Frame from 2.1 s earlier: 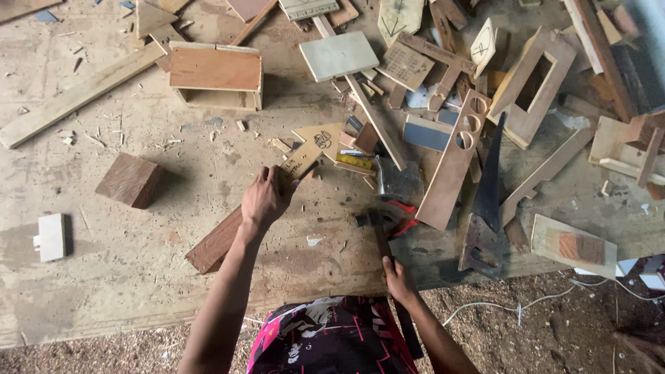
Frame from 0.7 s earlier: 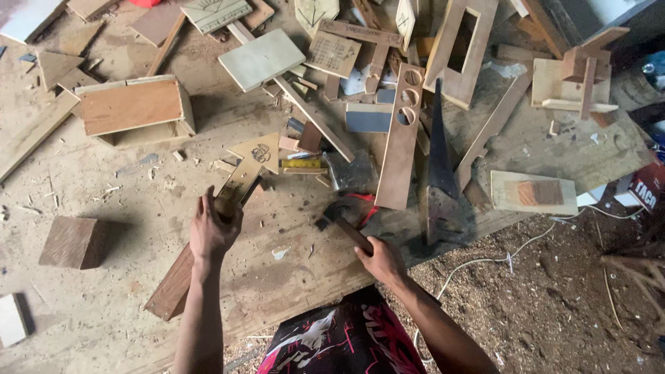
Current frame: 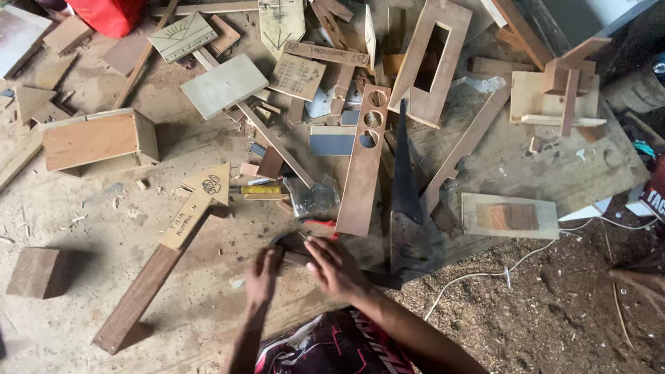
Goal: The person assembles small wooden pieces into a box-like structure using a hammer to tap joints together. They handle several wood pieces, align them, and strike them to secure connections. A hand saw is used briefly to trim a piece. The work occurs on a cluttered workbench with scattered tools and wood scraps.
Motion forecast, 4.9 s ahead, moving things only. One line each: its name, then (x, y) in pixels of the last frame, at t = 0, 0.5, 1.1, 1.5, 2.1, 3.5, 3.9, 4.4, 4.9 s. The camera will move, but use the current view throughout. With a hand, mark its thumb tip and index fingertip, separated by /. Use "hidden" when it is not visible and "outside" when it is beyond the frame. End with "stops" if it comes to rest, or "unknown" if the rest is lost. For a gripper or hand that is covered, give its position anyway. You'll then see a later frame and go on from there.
hand saw: (407, 192) (407, 192) (407, 192) (407, 192) (407, 192) (343, 159) (237, 231) (177, 366) outside
wooden signpost with two pale boards: (224, 87) (224, 87) (224, 87) (231, 80) (237, 108) (246, 107) (45, 166) outside (63, 369)
left hand: (270, 253)/(269, 247) (297, 194)/(307, 190) (309, 180)/(319, 189) (305, 180)/(309, 183) (297, 184)/(303, 205) (296, 244)/(304, 256) (177, 333)/(191, 339) outside outside
right hand: (308, 264)/(308, 243) (359, 222)/(377, 194) (359, 242)/(367, 216) (363, 250)/(365, 227) (396, 237)/(393, 233) (338, 262)/(348, 254) (243, 345)/(248, 338) outside outside

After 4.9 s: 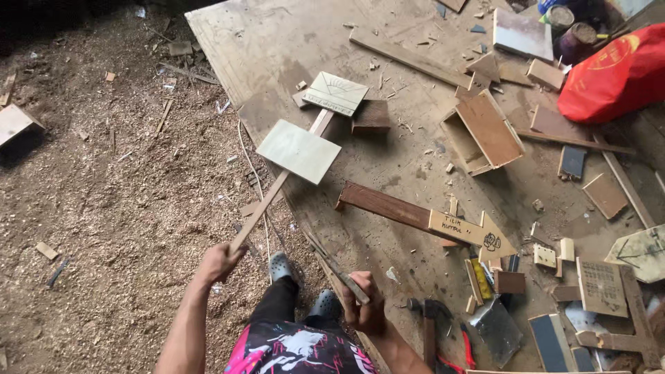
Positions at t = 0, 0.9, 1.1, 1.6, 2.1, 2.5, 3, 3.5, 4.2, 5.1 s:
hand saw: (335, 267) (325, 222) (311, 206) (299, 181) (286, 159) (273, 152) (266, 146) (276, 149) (262, 145) (268, 140)
wooden signpost with two pale boards: (298, 152) (289, 142) (289, 146) (294, 148) (292, 143) (295, 141) (295, 143) (293, 143) (294, 142) (292, 136)
left hand: (245, 246)/(238, 254) (218, 207)/(201, 208) (241, 190)/(229, 192) (251, 179)/(231, 194) (253, 177)/(238, 193) stops
right hand: (347, 282)/(350, 273) (340, 243)/(343, 234) (333, 237)/(337, 229) (321, 203)/(328, 203) (298, 159)/(311, 167) (276, 148)/(291, 156) (275, 149)/(290, 153) (290, 152)/(310, 150) (273, 145)/(286, 145) (284, 148)/(298, 147)

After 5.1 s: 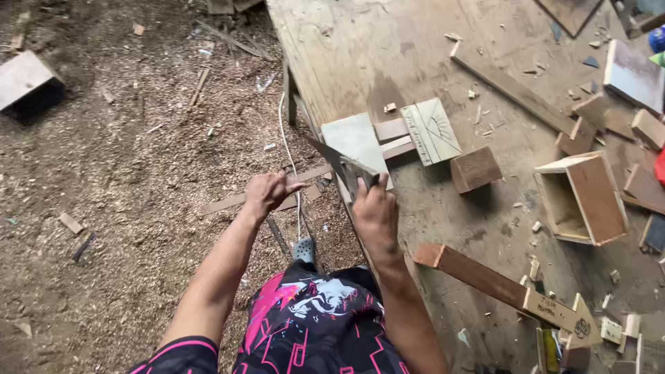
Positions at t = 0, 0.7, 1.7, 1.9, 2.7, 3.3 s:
hand saw: (343, 166) (350, 171) (347, 168) (363, 183) (349, 176) (344, 233)
wooden signpost with two pale boards: (356, 154) (361, 156) (363, 157) (361, 153) (363, 165) (377, 165)
left hand: (305, 190)/(280, 194) (303, 187)/(277, 189) (302, 188)/(276, 189) (296, 180)/(280, 185) (304, 201)/(279, 202) (272, 175)/(260, 184)
right hand: (363, 182)/(377, 181) (369, 183)/(372, 196) (365, 175)/(366, 179) (370, 180)/(389, 174) (352, 179)/(363, 179) (349, 216)/(361, 203)

